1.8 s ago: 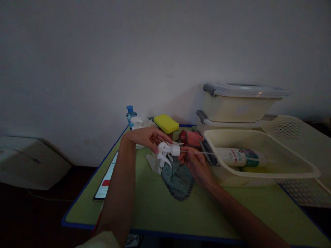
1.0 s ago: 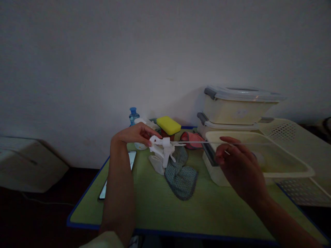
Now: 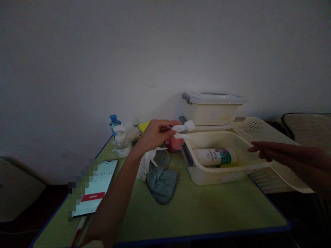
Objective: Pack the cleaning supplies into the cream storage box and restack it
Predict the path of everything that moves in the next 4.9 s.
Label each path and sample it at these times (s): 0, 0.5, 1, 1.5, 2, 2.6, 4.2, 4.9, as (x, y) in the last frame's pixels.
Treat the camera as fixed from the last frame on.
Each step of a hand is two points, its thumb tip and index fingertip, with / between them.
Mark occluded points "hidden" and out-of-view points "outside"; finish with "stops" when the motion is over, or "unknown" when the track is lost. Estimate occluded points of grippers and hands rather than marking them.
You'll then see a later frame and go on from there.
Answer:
white spray trigger head with tube: (182, 128) (200, 136) (199, 139) (203, 143) (203, 144) (204, 143) (197, 143) (197, 143)
left hand: (177, 132)/(181, 123) (194, 139)/(198, 135) (190, 139)/(195, 139) (198, 143)/(200, 142) (198, 141)/(200, 142) (197, 141)/(197, 142) (168, 142)/(170, 142) (166, 167)/(165, 156)
right hand: (262, 151)/(252, 146) (241, 149)/(232, 151) (237, 145)/(229, 139) (229, 143)/(226, 145) (229, 140)/(226, 143) unknown

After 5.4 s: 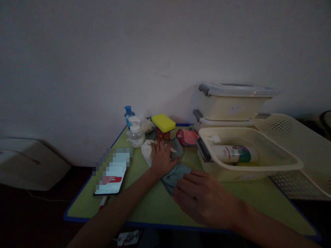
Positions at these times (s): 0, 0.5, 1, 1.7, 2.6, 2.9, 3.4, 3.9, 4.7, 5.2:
grey-green cleaning cloth: (175, 172) (175, 167) (178, 158) (176, 157) (175, 156) (175, 155) (175, 154) (173, 151) (175, 153) (171, 166)
white rubber gloves: (148, 151) (151, 149) (152, 146) (162, 142) (162, 146) (163, 147) (161, 141) (159, 140) (161, 145) (158, 138)
left hand: (177, 156)/(170, 143) (177, 154)/(170, 143) (179, 145)/(173, 137) (165, 148)/(158, 138) (161, 141)/(161, 146) (163, 142)/(162, 146) (159, 138)/(158, 134) (156, 145)/(154, 132) (155, 143)/(157, 139) (165, 149)/(161, 135)
right hand: (177, 190)/(179, 195) (169, 176)/(169, 179) (174, 170)/(171, 166) (174, 168)/(171, 163) (175, 165)/(172, 162) (178, 155)/(176, 156) (177, 163)/(175, 157) (179, 165)/(178, 165) (178, 161)/(178, 163) (176, 182)/(176, 179)

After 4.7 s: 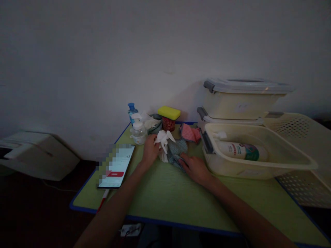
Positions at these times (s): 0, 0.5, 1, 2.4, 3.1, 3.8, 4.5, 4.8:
grey-green cleaning cloth: (177, 152) (172, 164) (168, 173) (175, 166) (176, 168) (174, 166) (183, 152) (180, 157)
white rubber gloves: (163, 143) (161, 136) (162, 134) (159, 137) stops
left hand: (157, 141)/(159, 136) (167, 147)/(164, 132) (159, 143)/(161, 138) (171, 160)/(172, 160) (172, 156)/(170, 160) (166, 151)/(167, 151) (151, 144)/(156, 143) (148, 137)/(142, 139)
right hand: (180, 160)/(180, 162) (177, 180)/(178, 177) (179, 190)/(184, 189) (183, 161)/(180, 162) (184, 159)/(180, 158) (183, 160)/(182, 162) (207, 142)/(208, 142) (213, 134)/(213, 135)

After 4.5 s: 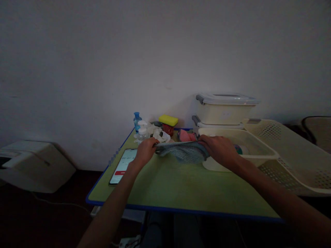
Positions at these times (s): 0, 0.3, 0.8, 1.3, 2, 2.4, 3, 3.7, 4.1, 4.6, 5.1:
grey-green cleaning cloth: (182, 151) (180, 154) (173, 138) (168, 138) (173, 162) (175, 186) (175, 190) (172, 176) stops
left hand: (155, 145)/(159, 145) (154, 138)/(149, 141) (141, 109)/(143, 112) (138, 111)/(136, 115) (123, 181)/(137, 180) (135, 211)/(147, 217) (134, 204)/(139, 204) (147, 164)/(148, 164) (146, 161)/(145, 158) (148, 163)/(148, 163) (146, 163)/(145, 164)
right hand: (200, 141)/(201, 142) (204, 135)/(205, 136) (210, 117)/(206, 119) (206, 116)/(204, 119) (226, 177)/(209, 179) (221, 217)/(207, 212) unknown

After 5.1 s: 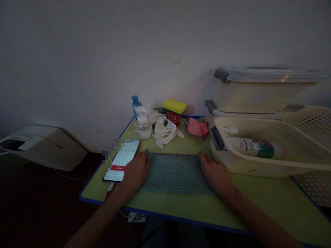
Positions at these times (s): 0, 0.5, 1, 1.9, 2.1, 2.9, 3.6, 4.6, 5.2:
left hand: (147, 158)/(146, 157) (145, 158)/(145, 156) (149, 156)/(150, 153) (179, 176)/(179, 156) (178, 177)/(177, 156) (164, 169)/(161, 152) (174, 156)/(176, 155) (173, 153)/(175, 153) (174, 153)/(174, 154)
right hand: (205, 163)/(200, 158) (205, 162)/(200, 157) (206, 162)/(200, 159) (181, 175)/(176, 159) (182, 174)/(177, 158) (193, 158)/(188, 154) (181, 155)/(180, 156) stops

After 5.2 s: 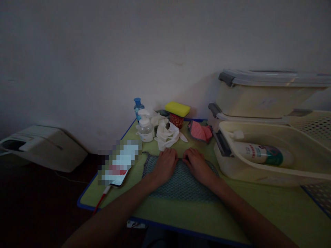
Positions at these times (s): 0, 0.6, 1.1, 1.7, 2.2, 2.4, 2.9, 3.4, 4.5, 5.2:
grey-green cleaning cloth: (180, 180) (180, 180) (180, 178) (180, 182) (185, 193) (184, 191) (184, 192) (184, 192) (183, 197) (179, 196)
left hand: (176, 158)/(176, 159) (178, 158)/(177, 158) (173, 156)/(175, 159) (162, 161)/(161, 159) (157, 161)/(158, 162) (154, 160)/(156, 161) (155, 160)/(155, 160) (152, 159)/(154, 161) (145, 164)/(147, 163) (141, 163)/(142, 162)
right hand: (184, 159)/(184, 160) (183, 158)/(183, 159) (185, 157)/(186, 161) (200, 170)/(201, 171) (217, 179)/(212, 180) (220, 179)/(212, 177) (221, 181)/(215, 178) (220, 182)/(217, 183) (224, 184)/(227, 186) (220, 187)/(223, 187)

